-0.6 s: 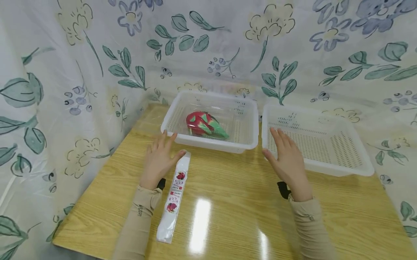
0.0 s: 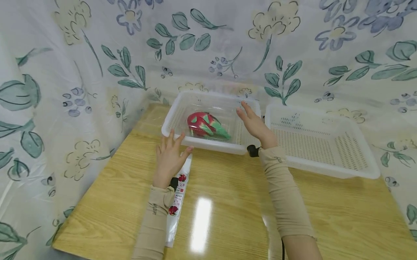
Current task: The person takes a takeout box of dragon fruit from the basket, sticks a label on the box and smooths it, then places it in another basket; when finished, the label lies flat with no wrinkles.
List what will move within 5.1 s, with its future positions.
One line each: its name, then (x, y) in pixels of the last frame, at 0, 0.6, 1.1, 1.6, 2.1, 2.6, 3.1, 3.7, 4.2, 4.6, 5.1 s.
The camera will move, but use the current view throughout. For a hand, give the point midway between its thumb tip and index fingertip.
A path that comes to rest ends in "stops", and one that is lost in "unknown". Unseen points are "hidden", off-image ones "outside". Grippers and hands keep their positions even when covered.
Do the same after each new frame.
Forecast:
clear plastic takeout box with dragon fruit: (212, 123) (212, 123) (208, 124) (207, 122) (207, 121) (211, 118) (225, 120) (248, 151) (245, 177) (244, 192) (243, 198)
left hand: (185, 139) (183, 139) (182, 139) (184, 140) (185, 139) (186, 132) (196, 129) (213, 153) (214, 179) (216, 191) (215, 197)
right hand: (235, 104) (228, 104) (224, 114) (225, 112) (223, 110) (230, 106) (252, 104) (284, 133) (279, 167) (275, 186) (273, 195)

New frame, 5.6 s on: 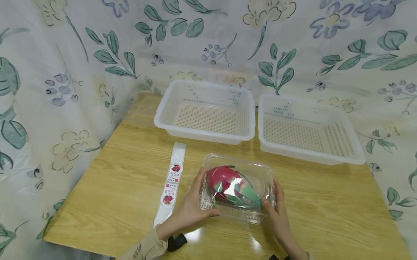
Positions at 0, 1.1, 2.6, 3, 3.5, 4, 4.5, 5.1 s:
long white label backing strip: (171, 186) (170, 188) (204, 192) (205, 194) (203, 192) (193, 182) (182, 184) (174, 187)
white and red dragon fruit label sticker: (175, 173) (173, 173) (206, 183) (209, 182) (207, 178) (197, 186) (225, 174) (242, 173)
left hand: (209, 189) (163, 160) (201, 173) (206, 178) (202, 177) (183, 161) (175, 162) (170, 160)
right hand: (265, 188) (266, 187) (217, 173) (210, 173) (208, 176) (200, 187) (232, 169) (245, 161)

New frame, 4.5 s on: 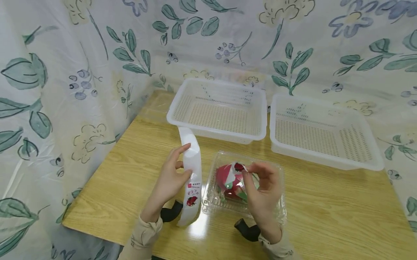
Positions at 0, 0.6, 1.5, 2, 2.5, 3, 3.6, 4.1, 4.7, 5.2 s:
clear plastic takeout box with dragon fruit: (245, 186) (245, 186) (245, 186) (245, 186) (245, 186) (245, 186) (245, 186) (245, 186) (250, 184) (264, 173)
long white label backing strip: (193, 179) (184, 183) stops
white and red dragon fruit label sticker: (236, 172) (253, 172) (247, 182) (249, 177) (248, 176) (248, 177) (248, 181) (248, 181) (249, 182) (264, 169)
left hand: (186, 158) (181, 157) (217, 165) (245, 195) (243, 201) (242, 207) (239, 200) (227, 185) (223, 182) (237, 170)
right hand: (244, 167) (256, 160) (241, 167) (239, 166) (241, 170) (240, 197) (245, 182) (268, 180) (276, 186) (297, 176)

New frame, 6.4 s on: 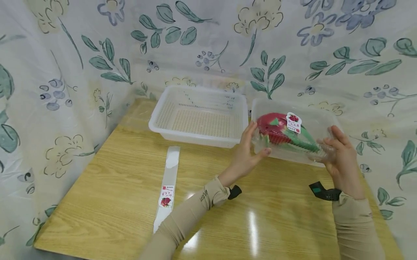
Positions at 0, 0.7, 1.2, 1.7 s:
clear plastic takeout box with dragon fruit: (291, 134) (298, 124) (293, 125) hidden
white and red dragon fruit label sticker: (294, 122) (300, 113) (293, 118) hidden
left hand: (258, 134) (264, 141) (265, 148) unknown
right hand: (324, 131) (329, 121) (318, 120) unknown

